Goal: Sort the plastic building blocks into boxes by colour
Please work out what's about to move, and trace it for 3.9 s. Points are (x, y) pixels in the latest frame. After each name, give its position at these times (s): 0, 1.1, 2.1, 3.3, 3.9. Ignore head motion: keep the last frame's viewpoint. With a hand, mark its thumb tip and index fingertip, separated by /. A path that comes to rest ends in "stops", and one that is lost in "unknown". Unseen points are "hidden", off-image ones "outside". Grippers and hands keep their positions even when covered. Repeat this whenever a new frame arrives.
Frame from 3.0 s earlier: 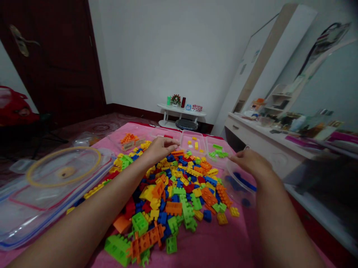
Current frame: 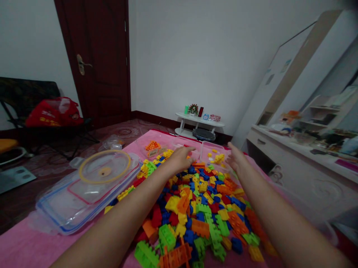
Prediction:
left hand: (193, 158)/(194, 147) (164, 153)/(160, 150) (184, 181)/(189, 181) (186, 153)/(187, 153) (190, 157)/(192, 156)

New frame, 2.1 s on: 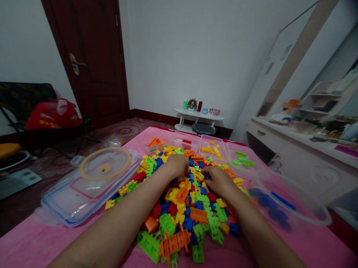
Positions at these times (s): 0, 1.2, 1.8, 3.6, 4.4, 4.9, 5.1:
left hand: (183, 174)/(188, 174) (183, 148)/(185, 147) (187, 151)/(190, 150) (164, 130)/(164, 131) (185, 172)/(182, 169) (184, 162)/(179, 162) (185, 159)/(180, 159)
right hand: (207, 181)/(201, 173) (196, 157)/(188, 151) (198, 166)/(196, 158) (201, 158)/(197, 155) (206, 172)/(204, 170) (221, 188)/(218, 182) (218, 195)/(214, 187)

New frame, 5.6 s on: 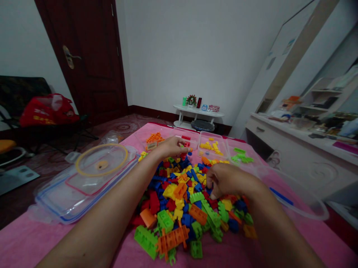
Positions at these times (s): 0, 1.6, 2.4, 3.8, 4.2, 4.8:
long orange chassis block: (173, 239) (173, 239) (168, 226) hidden hidden hidden
left hand: (194, 152)/(189, 149) (190, 117)/(185, 119) (188, 143)/(188, 142) unknown
right hand: (217, 199)/(210, 190) (226, 142)/(223, 140) (164, 234)/(159, 209) (140, 197)/(139, 187) (135, 198)/(129, 194) (100, 229)/(101, 222)

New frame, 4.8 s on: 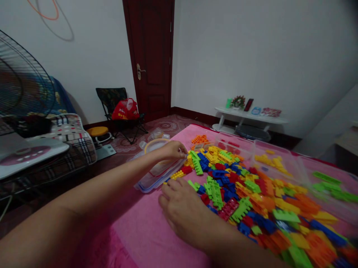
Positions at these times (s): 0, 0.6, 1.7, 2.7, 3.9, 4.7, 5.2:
small green block: hidden hidden (248, 154) (277, 172) hidden hidden hidden
small green blocks: hidden hidden hidden hidden hidden (267, 163) (293, 170)
right hand: (166, 207)/(165, 202) (176, 192)/(177, 182) (294, 171)/(287, 171) (283, 179)/(280, 178) (299, 167)/(304, 162) (274, 166)/(271, 163) (299, 160)/(293, 164)

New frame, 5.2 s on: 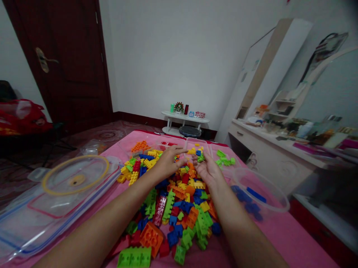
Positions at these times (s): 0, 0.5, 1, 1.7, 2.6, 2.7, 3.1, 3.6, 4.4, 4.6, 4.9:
handful of green blocks: hidden (172, 155) (168, 154) (173, 162) (188, 151) (187, 152) (210, 147) hidden hidden hidden hidden
left hand: (187, 159)/(189, 151) (169, 157)/(172, 149) (165, 161)/(169, 155) (168, 169)/(169, 166) (187, 160)/(191, 149) (186, 161)/(192, 149) (185, 158)/(189, 150) (190, 176)/(194, 170) (165, 191)/(173, 184) (165, 186)/(171, 183) (174, 172)/(177, 164)
right hand: (202, 149)/(199, 152) (207, 146)/(206, 143) (172, 155)/(170, 151) (180, 167)/(181, 170) (189, 153)/(188, 153) (188, 154)/(189, 155) (211, 144)/(213, 147) (201, 155)/(200, 155) (205, 181)/(201, 174) (205, 181)/(201, 174) (202, 175)/(202, 168)

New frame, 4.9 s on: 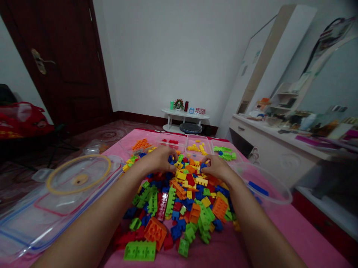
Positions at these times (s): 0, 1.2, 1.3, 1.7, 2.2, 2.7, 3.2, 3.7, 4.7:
second handful of blue blocks: hidden (193, 157) (204, 153) (254, 186) hidden hidden hidden hidden hidden
handful of red blocks: hidden hidden hidden hidden hidden (183, 165) (173, 142) (190, 156) (188, 159)
long shiny red block: (163, 206) (163, 206) (163, 206) (163, 206) (163, 206) (163, 206) (167, 187) hidden hidden
left hand: (175, 169)/(177, 161) (201, 161)/(200, 138) (200, 160)/(198, 135) (193, 153)/(192, 140) (187, 178)/(194, 172) (181, 172)/(179, 168) (177, 144)/(176, 142) (191, 155)/(192, 149) (170, 156)/(173, 147)
right hand: (203, 170)/(203, 164) (194, 145)/(191, 147) (202, 143)/(202, 143) (242, 165)/(247, 166) (199, 186)/(197, 177) (192, 177)/(191, 174) (176, 186)/(169, 185) (194, 148)/(189, 150) (189, 154)/(188, 154)

